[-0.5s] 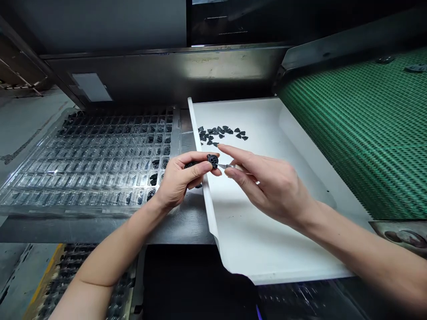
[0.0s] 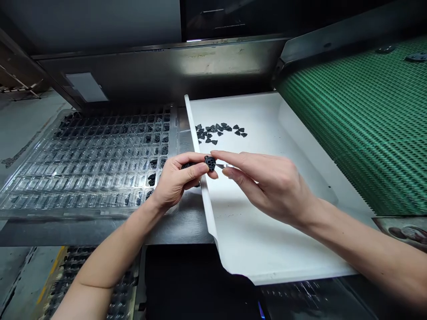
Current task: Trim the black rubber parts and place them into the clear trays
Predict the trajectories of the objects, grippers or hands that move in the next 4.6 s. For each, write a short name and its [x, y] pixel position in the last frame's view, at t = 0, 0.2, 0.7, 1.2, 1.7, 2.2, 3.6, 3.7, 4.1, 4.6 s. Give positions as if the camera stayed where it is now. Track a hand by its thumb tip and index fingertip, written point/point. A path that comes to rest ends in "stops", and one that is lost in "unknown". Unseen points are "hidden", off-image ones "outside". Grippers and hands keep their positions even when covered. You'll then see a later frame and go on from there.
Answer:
metal utility knife: [230, 167] [231, 168] [231, 168] [232, 169] [232, 170] [235, 157] [235, 165] [234, 166] [236, 170] hidden
black rubber part: [210, 164] [211, 164] [210, 163] [210, 164] [210, 165] [210, 165] [127, 138] [124, 137] hidden hidden
left hand: [212, 163]/[212, 160] [212, 164]/[211, 162] [212, 163]/[212, 162] [211, 164]/[211, 163] [212, 165]/[211, 163] [212, 164]/[213, 160] [135, 139]/[137, 134] [132, 139]/[134, 135] [133, 135]/[135, 133] [204, 166]/[219, 154]
right hand: [228, 169]/[214, 156] [229, 170]/[212, 158] [227, 171]/[212, 158] [227, 170]/[211, 160] [229, 170]/[213, 160] [236, 159]/[223, 144] [221, 167]/[215, 155] [219, 169]/[214, 158] [221, 172]/[213, 163] [230, 167]/[221, 160]

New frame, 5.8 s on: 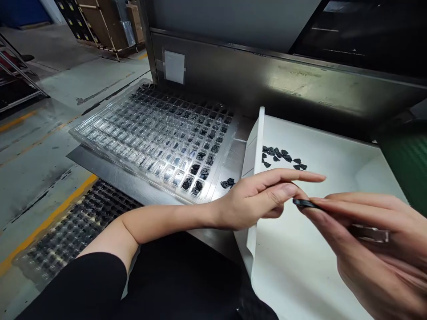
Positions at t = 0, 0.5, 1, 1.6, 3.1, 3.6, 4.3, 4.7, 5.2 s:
metal utility knife: [366, 233] [351, 218] [353, 222] [338, 204] [333, 191] [311, 192] [322, 211] [326, 209] [322, 210]
black rubber part: [304, 204] [307, 194] [302, 192] [292, 193] [277, 176] [297, 183] [289, 188] stops
black rubber part: hidden [264, 189] [263, 182] [253, 193] hidden hidden hidden hidden hidden
left hand: [312, 187]/[327, 180] [315, 205]/[314, 181] [306, 193]/[303, 182] [302, 168]/[295, 181] [298, 186]/[272, 170] [316, 196]/[298, 180] [303, 185]/[293, 183] [303, 186]/[295, 187] [301, 187]/[290, 190]
right hand: [302, 205]/[314, 206] [321, 188]/[311, 195] [325, 192]/[302, 192] [308, 196]/[304, 204] [353, 193]/[313, 176] [322, 195]/[294, 166] [312, 205]/[304, 180] [309, 204]/[306, 177] [302, 204]/[299, 181]

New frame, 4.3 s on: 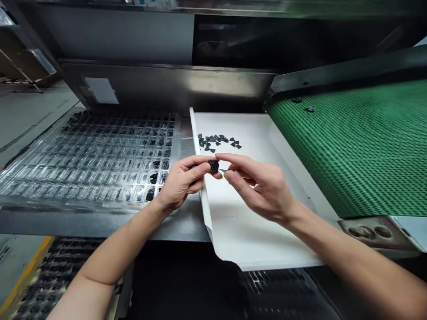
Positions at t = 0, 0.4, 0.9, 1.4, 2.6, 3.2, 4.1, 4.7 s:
metal utility knife: [234, 174] [235, 171] [234, 173] [234, 172] [233, 173] [231, 172] [239, 165] [238, 169]
left hand: [216, 162]/[218, 161] [216, 162]/[219, 164] [216, 163]/[217, 167] [214, 163]/[217, 168] [214, 163]/[215, 167] [213, 162]/[213, 168] [218, 169]/[219, 170] [219, 169]/[218, 170]
right hand: [229, 172]/[217, 157] [228, 172]/[216, 155] [225, 174]/[215, 159] [226, 172]/[216, 162] [227, 171]/[217, 161] [226, 171]/[215, 163] [227, 165]/[219, 160] [222, 168]/[222, 170]

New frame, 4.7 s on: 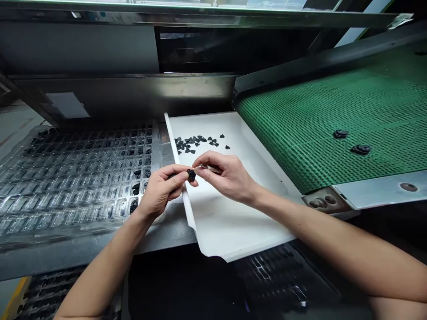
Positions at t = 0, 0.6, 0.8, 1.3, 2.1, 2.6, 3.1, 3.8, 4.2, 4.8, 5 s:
metal utility knife: [210, 168] [216, 169] [212, 176] [207, 181] hidden outside outside [367, 289] [306, 220] [195, 166] [196, 167]
black rubber part: [191, 175] [169, 169] [108, 151] [113, 150] hidden hidden hidden hidden hidden hidden hidden
black rubber part: [360, 149] [360, 149] [360, 149] [360, 149] [360, 149] [360, 149] [318, 151] [260, 154] [220, 155] [171, 173] [170, 177]
black rubber part: [340, 134] [340, 134] [340, 134] [340, 134] [340, 134] hidden hidden hidden [206, 162] [169, 189] [166, 190]
left hand: [192, 171]/[194, 171] [165, 166]/[172, 163] [109, 148]/[112, 147] [117, 152]/[119, 151] [300, 121]/[288, 112] [332, 135]/[315, 128] [355, 147]/[335, 139] [344, 143]/[331, 150] [233, 135]/[216, 152] [163, 162]/[174, 170] [167, 162]/[178, 168]
right hand: [196, 169]/[196, 170] [201, 168]/[203, 175] [199, 176]/[199, 181] [197, 180]/[197, 186] unknown

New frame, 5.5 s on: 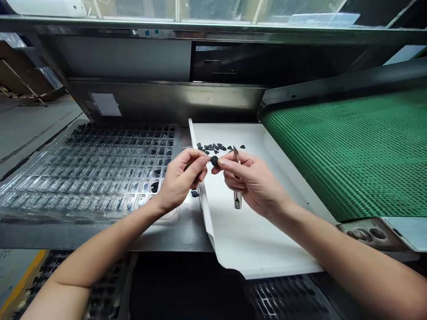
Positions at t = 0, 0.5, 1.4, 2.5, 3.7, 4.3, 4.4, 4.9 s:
metal utility knife: [238, 179] [233, 179] [221, 176] [223, 177] [216, 181] stops
black rubber part: [214, 161] [209, 164] [203, 173] [201, 176] stops
black rubber part: [186, 183] [188, 174] [185, 177] [183, 178] stops
left hand: [211, 157]/[207, 160] [211, 167]/[215, 163] [203, 174]/[207, 176] [201, 176]/[207, 180] [200, 179]/[207, 181] [200, 178]/[207, 182] stops
right hand: [216, 159]/[221, 166] [211, 163]/[216, 170] [214, 178]/[202, 168] [215, 177]/[200, 170] [213, 183]/[202, 171] [213, 183]/[200, 173] [213, 182]/[200, 173] [215, 179]/[200, 176]

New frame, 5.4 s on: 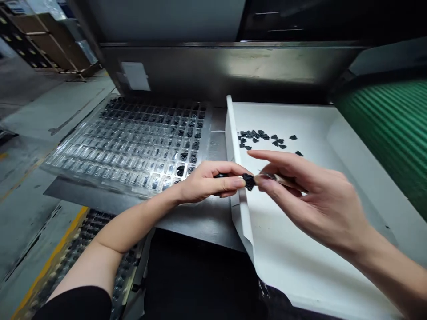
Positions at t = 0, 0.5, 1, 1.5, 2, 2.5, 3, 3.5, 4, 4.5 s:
metal utility knife: [274, 180] [271, 176] [267, 181] [263, 181] [262, 184] [270, 181] [267, 179] [271, 185] [260, 191] hidden
black rubber part: [249, 181] [178, 126] [169, 133] [161, 131] [161, 126] hidden hidden hidden hidden hidden
black rubber part: hidden hidden hidden hidden hidden [184, 140] [241, 174] [246, 175] [228, 182] [235, 167]
left hand: [253, 188]/[252, 186] [182, 129]/[183, 126] [170, 135]/[171, 131] [160, 134]/[162, 131] [162, 130]/[163, 123] [194, 115]/[206, 123] [261, 150]/[267, 150] [248, 169]/[238, 179] [231, 180]/[230, 171] [243, 169]/[239, 164]
right hand: [260, 175]/[249, 155] [260, 174]/[248, 157] [253, 179]/[242, 164] [253, 181]/[239, 166] [251, 181]/[237, 167] [253, 178]/[242, 166] [245, 179]/[241, 163] [247, 182]/[243, 165] [245, 194]/[230, 172] [270, 165]/[248, 148]

